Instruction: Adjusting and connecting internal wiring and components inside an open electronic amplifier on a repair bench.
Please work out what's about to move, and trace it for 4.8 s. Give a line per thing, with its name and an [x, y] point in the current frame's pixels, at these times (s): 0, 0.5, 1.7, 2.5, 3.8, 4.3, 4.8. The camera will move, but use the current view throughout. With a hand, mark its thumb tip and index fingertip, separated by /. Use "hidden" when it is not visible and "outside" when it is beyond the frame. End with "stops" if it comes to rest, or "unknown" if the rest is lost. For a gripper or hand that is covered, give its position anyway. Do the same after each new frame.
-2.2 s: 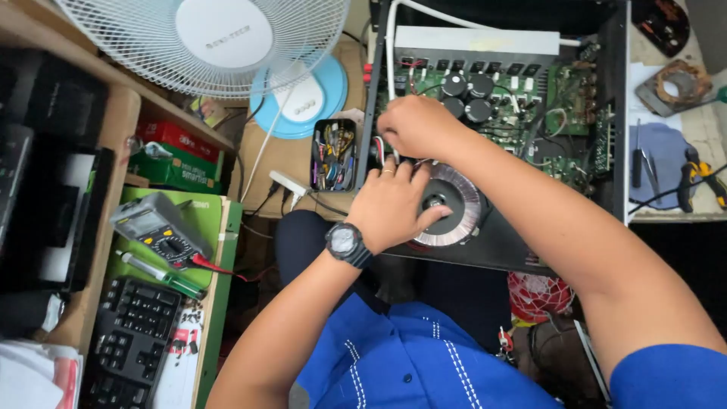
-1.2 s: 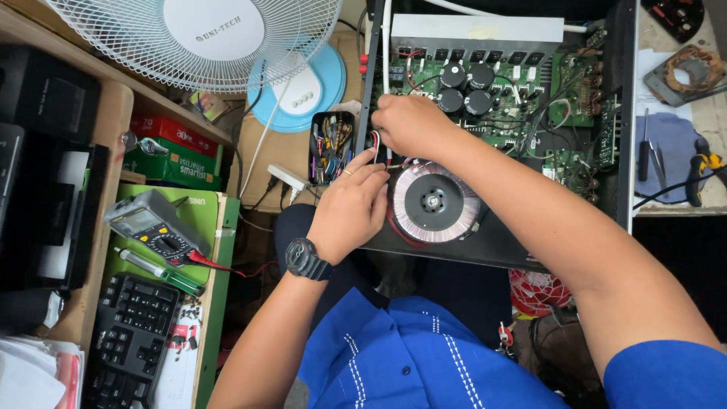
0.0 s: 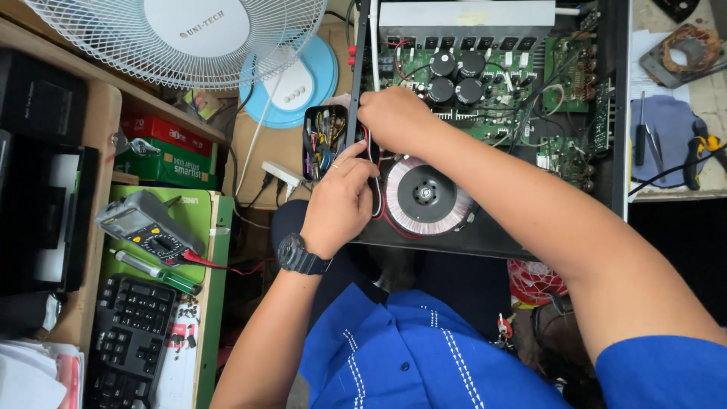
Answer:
red, white and black wire bundle: [369, 148] [365, 171] [384, 123] [371, 81] [384, 78] [385, 66] [385, 73]
left hand: [362, 183]/[376, 179] [330, 174]/[344, 156] [333, 190]/[343, 175] [432, 104]/[418, 88] [337, 67]/[341, 54] [367, 56]/[366, 39] [362, 56]/[365, 42]
right hand: [378, 125]/[375, 126] [384, 117]/[383, 120] [434, 114]/[419, 97] [386, 55]/[375, 57] [387, 38]/[375, 23] [394, 29]/[380, 13] [397, 33]/[375, 35]

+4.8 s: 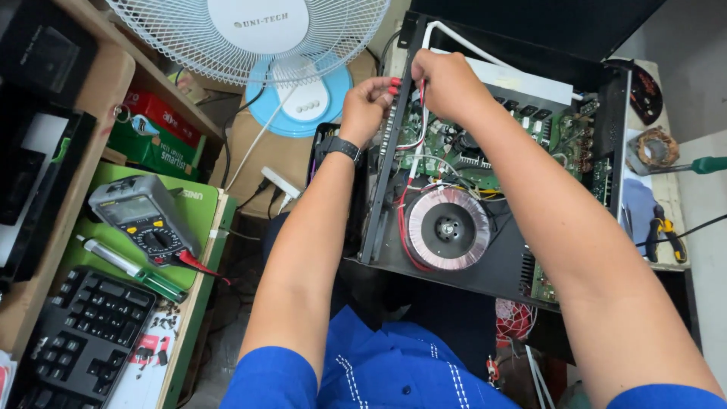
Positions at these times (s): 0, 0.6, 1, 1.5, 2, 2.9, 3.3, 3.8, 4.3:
left hand: [390, 95]/[397, 83] [393, 94]/[392, 87] [387, 92]/[386, 89] [387, 93]/[388, 90] [387, 93]/[386, 90] [389, 92]/[389, 92] [388, 92]/[389, 90] [371, 127]/[370, 116] [388, 200]/[389, 189]
right hand: [438, 85]/[417, 82] [430, 87]/[418, 71] [416, 88]/[421, 77] [430, 86]/[414, 75] [426, 87]/[411, 77] [425, 90]/[418, 68] [423, 90]/[423, 75] [424, 95]/[423, 68] [470, 123]/[458, 113]

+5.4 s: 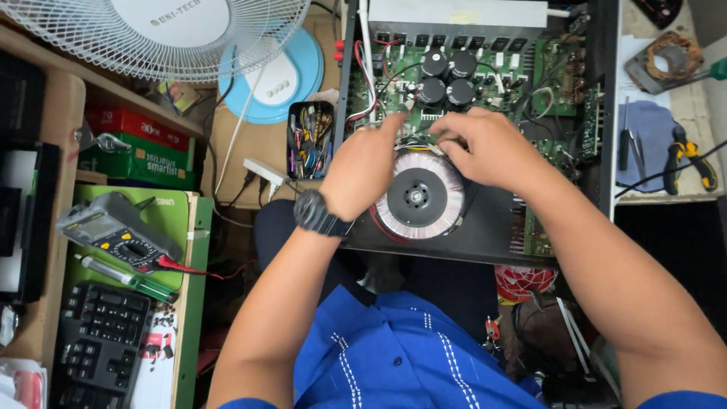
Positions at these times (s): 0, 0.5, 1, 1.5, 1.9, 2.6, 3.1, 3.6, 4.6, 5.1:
grey cable with white connector: [418, 139] [428, 124] [445, 129] [422, 140] [423, 151] [419, 156] [416, 157] [414, 152] [407, 138] [407, 138]
yellow and black wire bundle: [420, 148] [420, 148] [420, 148] [420, 148] [420, 148] [420, 148] [440, 127] [421, 146] [432, 141] [432, 141]
thin black wire: hidden [468, 176] [468, 176] [468, 176] hidden hidden hidden hidden [412, 98] [384, 110]
left hand: [390, 154]/[402, 122] [381, 137]/[398, 100] [392, 144]/[413, 107] [386, 143]/[396, 134] [394, 141]/[407, 133] [392, 159]/[403, 145] [392, 159]/[393, 150] [388, 152]/[400, 141] [406, 148]/[398, 126] [358, 101]/[384, 110]
right hand: [446, 147]/[434, 136] [453, 133]/[445, 134] [477, 105]/[466, 117] [446, 135]/[425, 130] [446, 138]/[430, 127] [451, 127]/[440, 114] [435, 128]/[430, 122] [441, 147]/[437, 151] [451, 94]/[442, 87] [420, 122]/[433, 137]

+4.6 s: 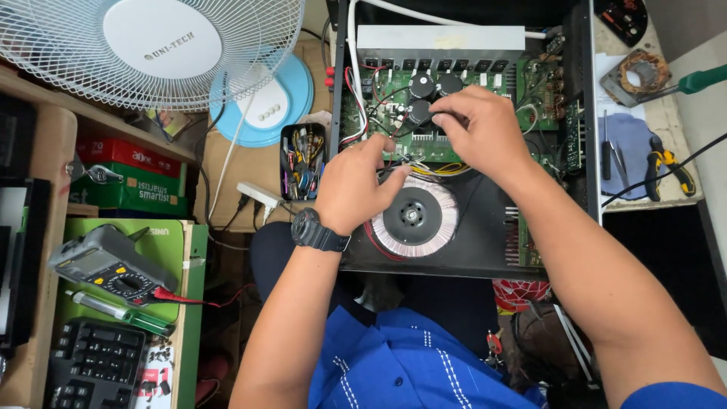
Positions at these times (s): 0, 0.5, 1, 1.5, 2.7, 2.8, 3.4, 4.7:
grey cable with white connector: [418, 168] [418, 168] [404, 166] [409, 166] [407, 156] [404, 155] [404, 154] [412, 153]
thin black wire: [407, 127] [388, 143] [397, 149] [401, 160] [400, 148] [399, 146] [395, 143] [398, 133]
left hand: [400, 168]/[391, 147] [352, 127]/[377, 133] [398, 162]/[392, 150] [403, 165]/[408, 160] [375, 136]/[385, 131] [374, 135]/[384, 130] [370, 133]/[379, 131] [384, 141]/[389, 132]
right hand: [440, 115]/[432, 109] [412, 143]/[426, 157] [417, 136]/[406, 135] [417, 168]/[407, 157] [431, 162]/[421, 154] [431, 159]/[419, 153] [431, 158]/[419, 140] [438, 146]/[428, 122]

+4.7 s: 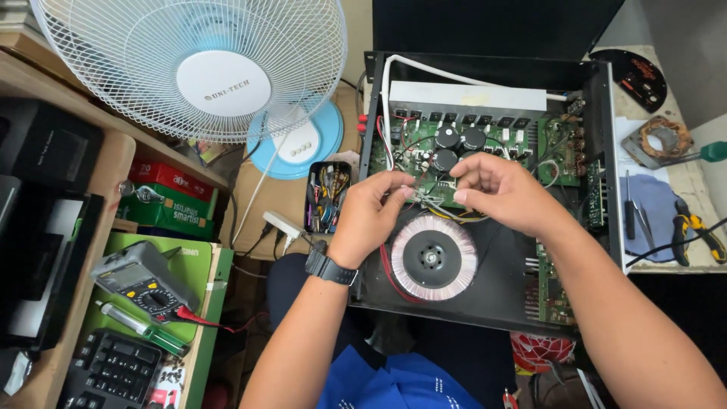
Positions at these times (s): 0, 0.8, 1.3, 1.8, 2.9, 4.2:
grey cable with white connector: [437, 204] [456, 221] [431, 195] [458, 222] [462, 225] [450, 194]
thin black wire: [423, 182] [407, 181] [405, 181] [405, 181] [405, 181] hidden
left hand: [409, 188]/[414, 180] [415, 211]/[417, 195] [394, 228]/[412, 209] [392, 226]/[411, 204] [400, 225]/[407, 194] [440, 195]/[437, 191]
right hand: [460, 197]/[452, 173] [474, 174]/[460, 158] [455, 184]/[448, 178] [460, 167]/[457, 162] [473, 165]/[465, 155] [451, 174]/[448, 167]

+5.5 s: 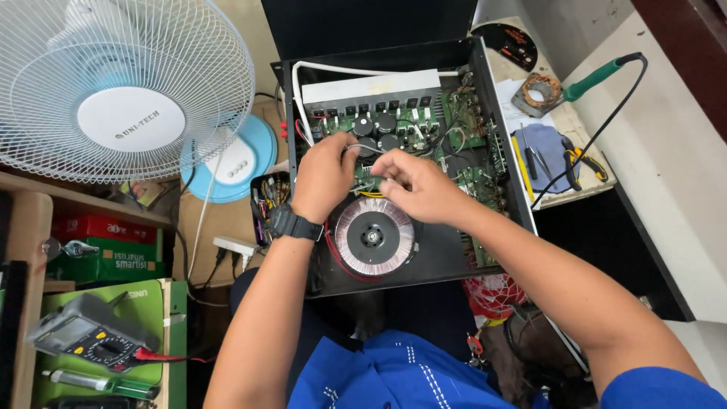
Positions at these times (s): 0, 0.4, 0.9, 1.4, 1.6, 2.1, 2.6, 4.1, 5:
grey cable with white connector: [366, 148] [358, 170] [355, 159] [356, 153] [352, 153] [352, 147] [353, 146] [360, 155] [355, 167]
left hand: [353, 148]/[358, 145] [349, 183]/[350, 166] [348, 182]/[351, 162] [332, 159]/[338, 156] [333, 157]/[339, 155] [331, 153]/[340, 144] [331, 157]/[338, 148] [337, 158]/[340, 152] [331, 168]/[335, 164]
right hand: [385, 184]/[374, 171] [386, 175]/[371, 173] [375, 168]/[369, 170] [380, 164]/[375, 160] [371, 173]/[364, 166] [353, 177]/[358, 177] [349, 176]/[356, 180] [397, 144]/[384, 140] [384, 150]/[371, 148]

